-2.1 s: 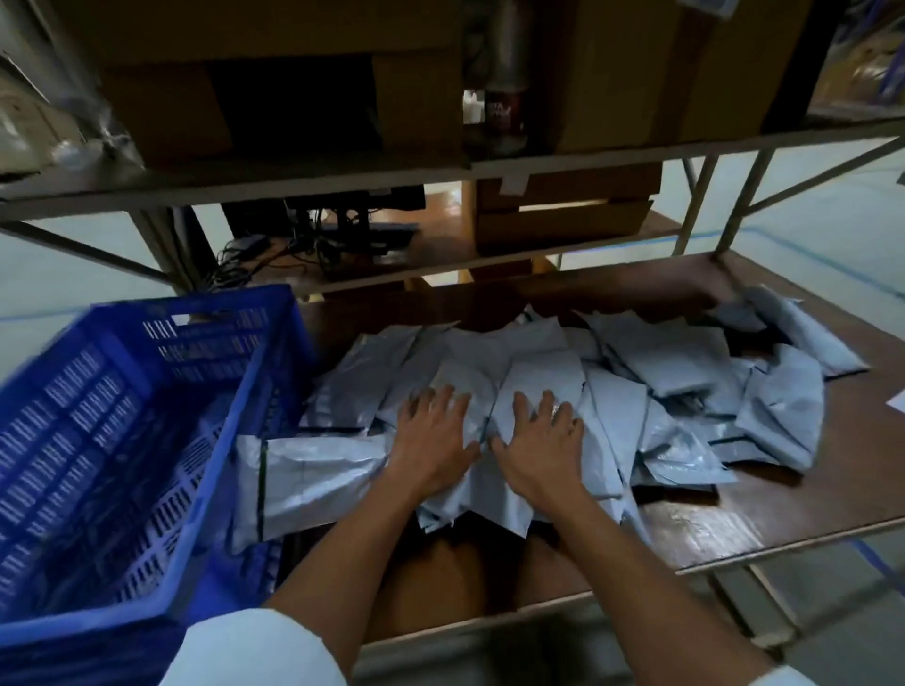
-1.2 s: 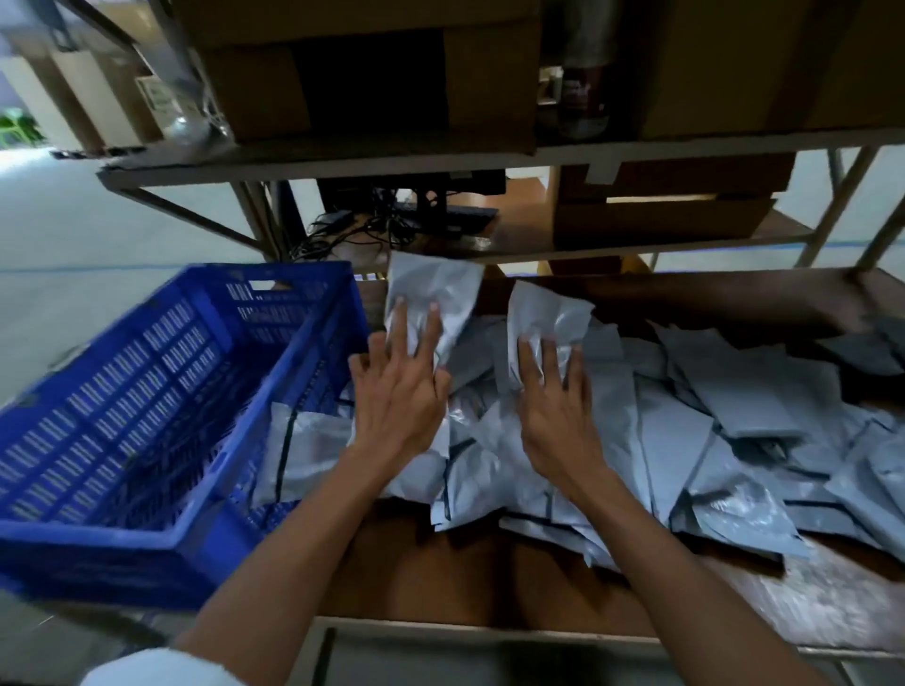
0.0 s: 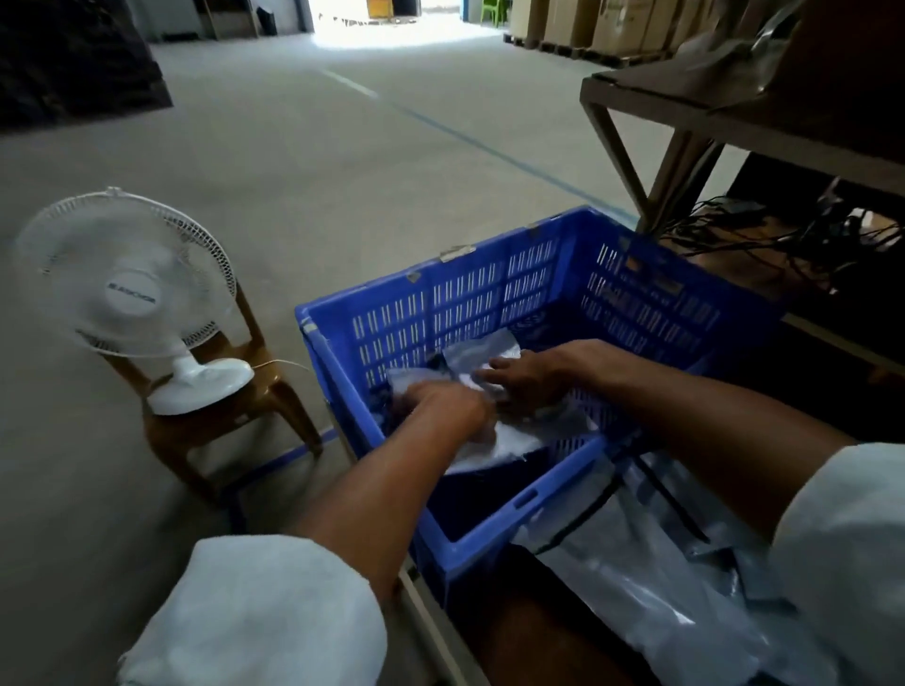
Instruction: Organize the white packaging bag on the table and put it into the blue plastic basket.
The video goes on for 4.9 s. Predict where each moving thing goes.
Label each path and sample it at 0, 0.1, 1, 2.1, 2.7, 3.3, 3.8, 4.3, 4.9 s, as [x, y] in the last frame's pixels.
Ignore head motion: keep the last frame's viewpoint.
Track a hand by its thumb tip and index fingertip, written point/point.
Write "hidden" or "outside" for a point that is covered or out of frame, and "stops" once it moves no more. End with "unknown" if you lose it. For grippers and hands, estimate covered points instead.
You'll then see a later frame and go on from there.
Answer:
white packaging bag: [450, 421] [443, 456] [458, 463] stops
white packaging bag: [516, 385] [508, 409] [516, 435] stops
white bag with black stripe: [622, 566] [622, 566] [622, 566] [668, 627] [649, 608] [671, 376] [527, 368] [522, 412] [537, 392]
white packaging bag: hidden hidden hidden [863, 553] [828, 607] [904, 406] [595, 321] [570, 364] [594, 365]
left hand: [475, 434]/[458, 420] [491, 444]/[452, 429] [606, 370]/[603, 324] [729, 665]/[723, 543] [686, 623]/[684, 520] [728, 356]/[712, 253] [549, 345]/[542, 339] [544, 404]/[511, 355] [552, 383]/[517, 335]
right hand: [500, 407]/[476, 373] [511, 434]/[481, 392] [656, 345]/[640, 314] [857, 553]/[831, 527] [753, 613]/[770, 559] [868, 409]/[886, 332] [558, 299]/[548, 286] [589, 396]/[558, 362] [579, 352]/[558, 339]

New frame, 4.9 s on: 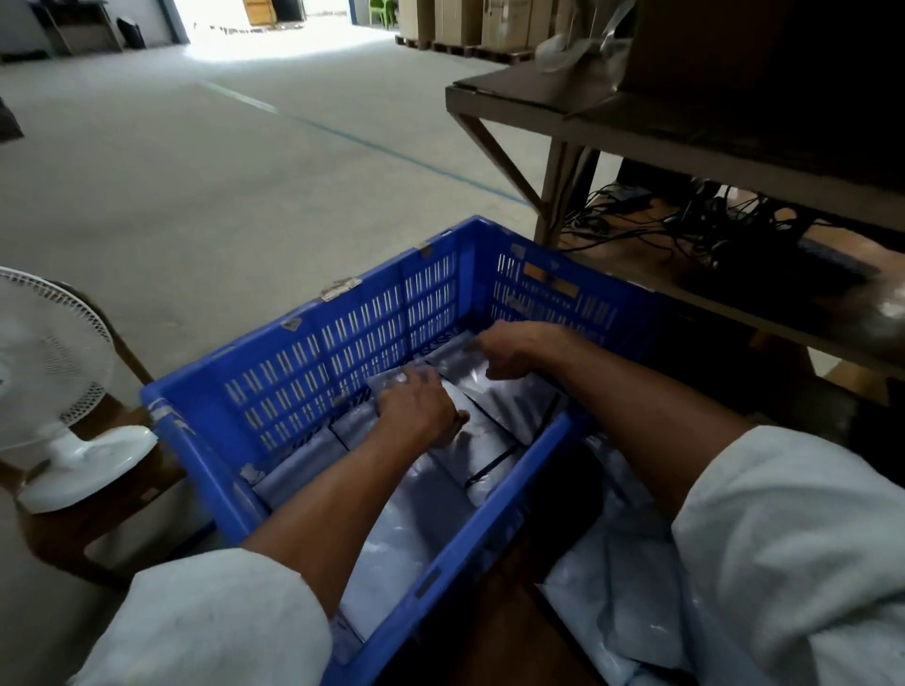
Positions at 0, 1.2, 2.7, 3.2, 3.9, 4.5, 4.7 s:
white bag with black stripe: [452, 424] [541, 504] stops
white packaging bag: [506, 385] [490, 377] hidden hidden hidden hidden hidden
white packaging bag: hidden [711, 465] [440, 319] [471, 387] [482, 405] stops
white packaging bag: hidden [825, 611] [569, 317] [506, 338] [519, 370] stops
white packaging bag: hidden [580, 612] [580, 612] hidden hidden [637, 627] [626, 598]
white packaging bag: hidden [654, 619] [654, 619] hidden hidden [727, 613] [733, 600]
left hand: [467, 410]/[426, 363] [688, 517]/[671, 429] [476, 326]/[438, 279] [501, 356]/[452, 335] [521, 354]/[494, 335] [676, 619]/[651, 587] outside/[652, 606]
right hand: [491, 371]/[470, 359] [747, 592]/[764, 606] [538, 306]/[511, 258] [500, 348]/[481, 324] [527, 301]/[530, 298] [701, 584]/[706, 535] [684, 597]/[687, 534]

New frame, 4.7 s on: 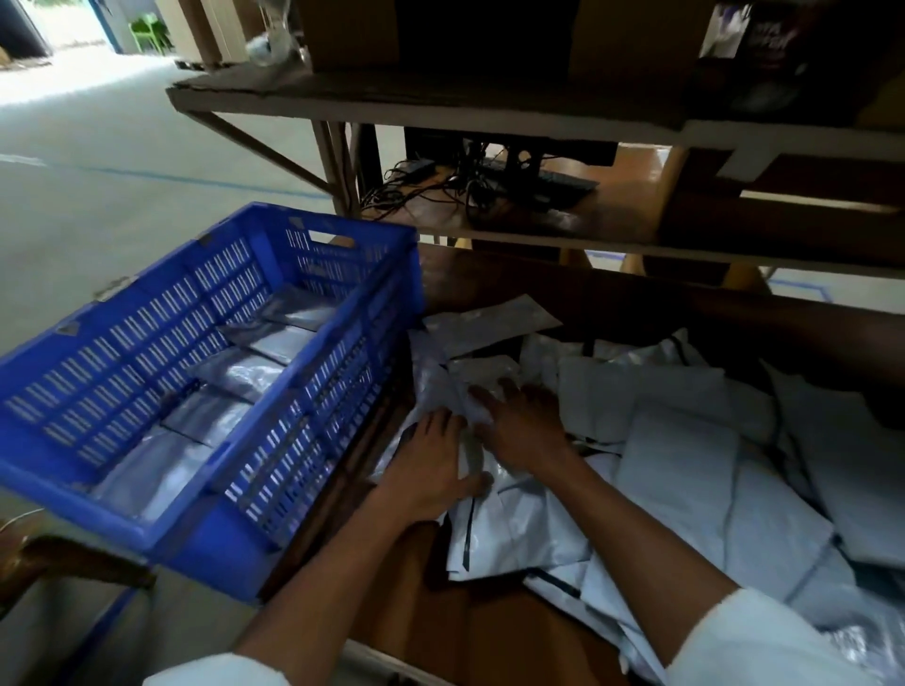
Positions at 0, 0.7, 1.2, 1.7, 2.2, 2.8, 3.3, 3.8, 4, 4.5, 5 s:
white packaging bag: [424, 438] [409, 452] [403, 436] [87, 322] [175, 455] [149, 463] [149, 463] [149, 463] [149, 463] [149, 463] hidden
white packaging bag: [495, 410] [458, 394] [461, 360] [189, 228] [227, 389] [215, 388] [215, 388] [215, 388] [215, 388] [215, 388] hidden
white bag with black stripe: hidden hidden hidden [391, 438] [391, 438] [391, 438] [426, 420] [392, 443] [389, 462] [396, 455] [208, 334]
white packaging bag: hidden hidden hidden hidden hidden [469, 410] [469, 410] [447, 385] [449, 401] [449, 400] [330, 268]
left hand: [486, 478]/[458, 444] [449, 458]/[430, 394] [433, 419]/[414, 364] [150, 291]/[84, 229] [203, 439]/[170, 414] [227, 319]/[215, 303] [447, 421]/[425, 383] [411, 439]/[383, 391] [413, 467]/[377, 409] [396, 448]/[399, 446] [208, 322]/[175, 281]
right hand: [472, 426]/[476, 390] [452, 433]/[450, 389] [464, 380]/[459, 336] [235, 260]/[201, 213] [211, 422]/[195, 403] [249, 273]/[231, 275] [501, 395]/[495, 393] [425, 417]/[429, 378] [438, 433]/[442, 406] [453, 425]/[440, 380] [348, 298]/[318, 244]

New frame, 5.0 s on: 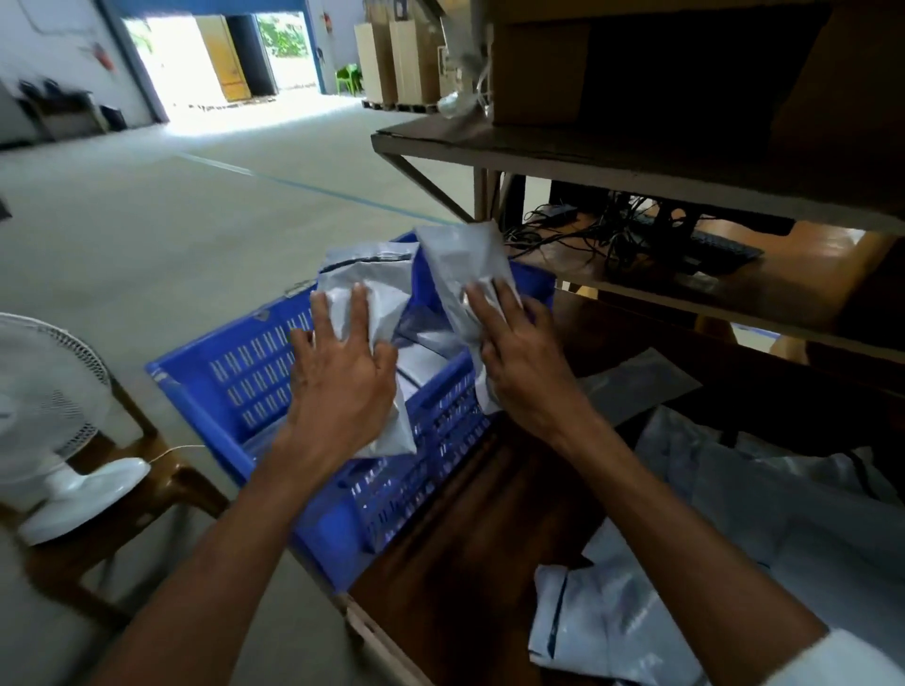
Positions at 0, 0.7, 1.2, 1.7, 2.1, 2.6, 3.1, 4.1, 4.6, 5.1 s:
white bag with black stripe: [368, 347] [308, 456] [306, 463] [296, 450] stops
white packaging bag: [474, 304] [364, 405] [364, 401] [349, 395] stops
white packaging bag: [636, 386] [636, 386] [636, 386] [636, 386] [626, 390] [622, 385] [528, 469] [511, 491] [515, 409] [381, 308]
white packaging bag: hidden hidden hidden hidden [640, 525] [640, 525] [621, 490] [613, 510] [591, 474] [522, 349]
left hand: [371, 337]/[352, 296] [338, 456]/[313, 434] [348, 441]/[329, 436] [555, 394]/[554, 362] [606, 456]/[599, 418] [607, 427]/[605, 398] [528, 489]/[521, 470] [537, 482]/[547, 439] [534, 391]/[542, 330] [397, 287]/[390, 240]
right hand: [489, 337]/[472, 283] [356, 439]/[331, 405] [362, 395]/[346, 374] [595, 403]/[578, 389] [691, 491]/[730, 455] [715, 543]/[705, 474] [616, 545]/[588, 525] [561, 493]/[585, 471] [549, 506]/[559, 437] [481, 335]/[498, 277]

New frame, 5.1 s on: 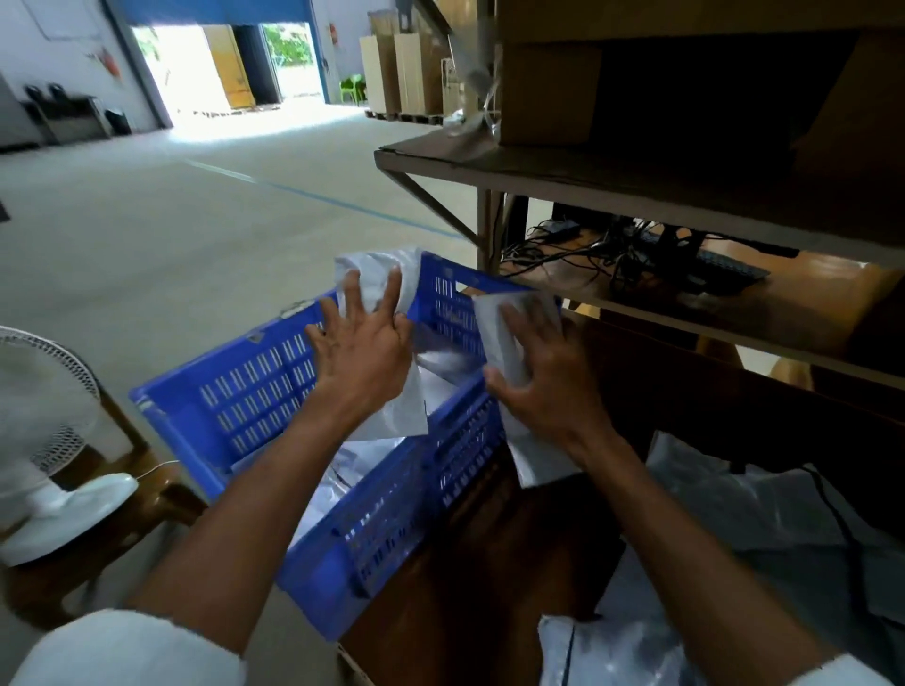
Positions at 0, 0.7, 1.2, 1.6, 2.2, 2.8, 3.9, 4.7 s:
white packaging bag: [382, 339] [409, 386] [399, 389] stops
white packaging bag: [530, 385] [440, 339] [434, 351] stops
white bag with black stripe: [608, 653] [608, 653] [608, 653] [608, 653] outside [574, 666] [307, 470] [297, 479]
white packaging bag: outside outside outside outside outside outside [360, 404] [351, 416]
left hand: [399, 313]/[392, 265] [417, 354]/[396, 346] [431, 336]/[405, 327] [598, 426]/[587, 395] outside/[687, 649] outside/[608, 590] [315, 425]/[278, 399] [421, 368]/[415, 334]
right hand: [486, 367]/[505, 305] [429, 345]/[430, 323] [445, 319]/[445, 315] [636, 420]/[624, 399] [686, 673]/[722, 613] [660, 653]/[681, 589] [326, 406]/[312, 387] [435, 348]/[426, 336]

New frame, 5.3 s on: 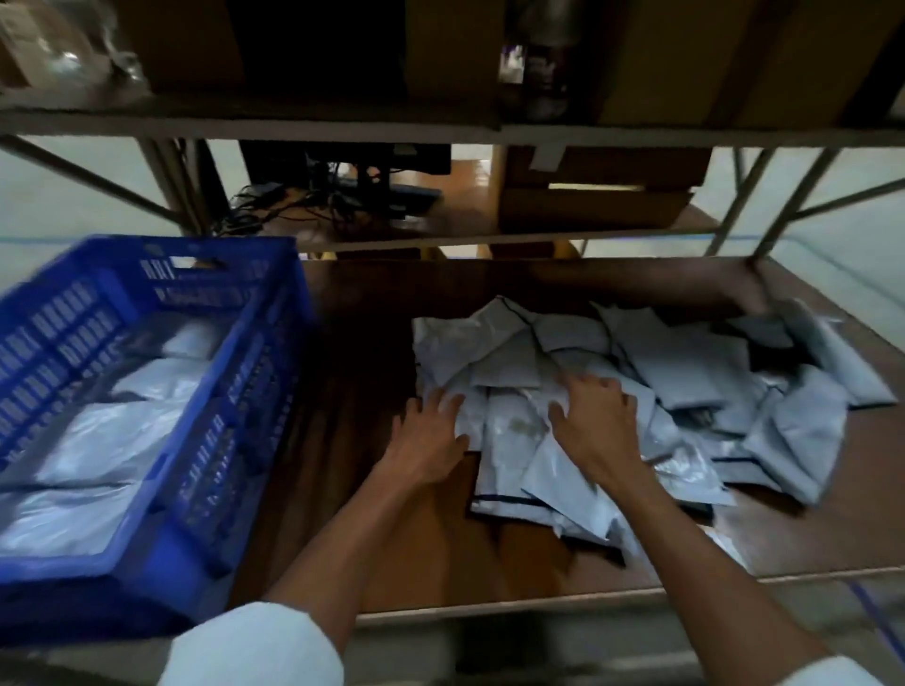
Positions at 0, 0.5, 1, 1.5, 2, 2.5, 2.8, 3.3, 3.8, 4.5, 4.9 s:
white packaging bag: [450, 403] [424, 420] [387, 443] [367, 445] [115, 311] [68, 437] [110, 452] [121, 434] stops
white packaging bag: [583, 460] [541, 450] [484, 453] [462, 472] [301, 309] [143, 347] [166, 386] [167, 367] stops
white bag with black stripe: [470, 337] [470, 337] [470, 337] [470, 337] [470, 337] [470, 337] [470, 337] [470, 337] [470, 337] [452, 350] [408, 376]
white packaging bag: hidden hidden [546, 382] [546, 382] hidden hidden hidden hidden hidden [522, 362] [507, 392]
left hand: [468, 434]/[461, 392] [443, 445]/[422, 435] [420, 451]/[397, 413] [386, 453]/[362, 410] [127, 331]/[63, 280] [91, 415]/[64, 423] [142, 442]/[56, 447] [128, 374]/[78, 370] [453, 372]/[440, 349] [463, 383]/[440, 339] [432, 391]/[389, 354]
right hand: [550, 406]/[559, 384] [496, 445]/[505, 400] [445, 446]/[464, 406] [424, 487]/[413, 420] [257, 325]/[236, 256] [89, 381]/[57, 344] [192, 423]/[106, 406] [135, 341]/[122, 330] [492, 355]/[478, 346] [502, 403]/[507, 388] [455, 403]/[453, 377]

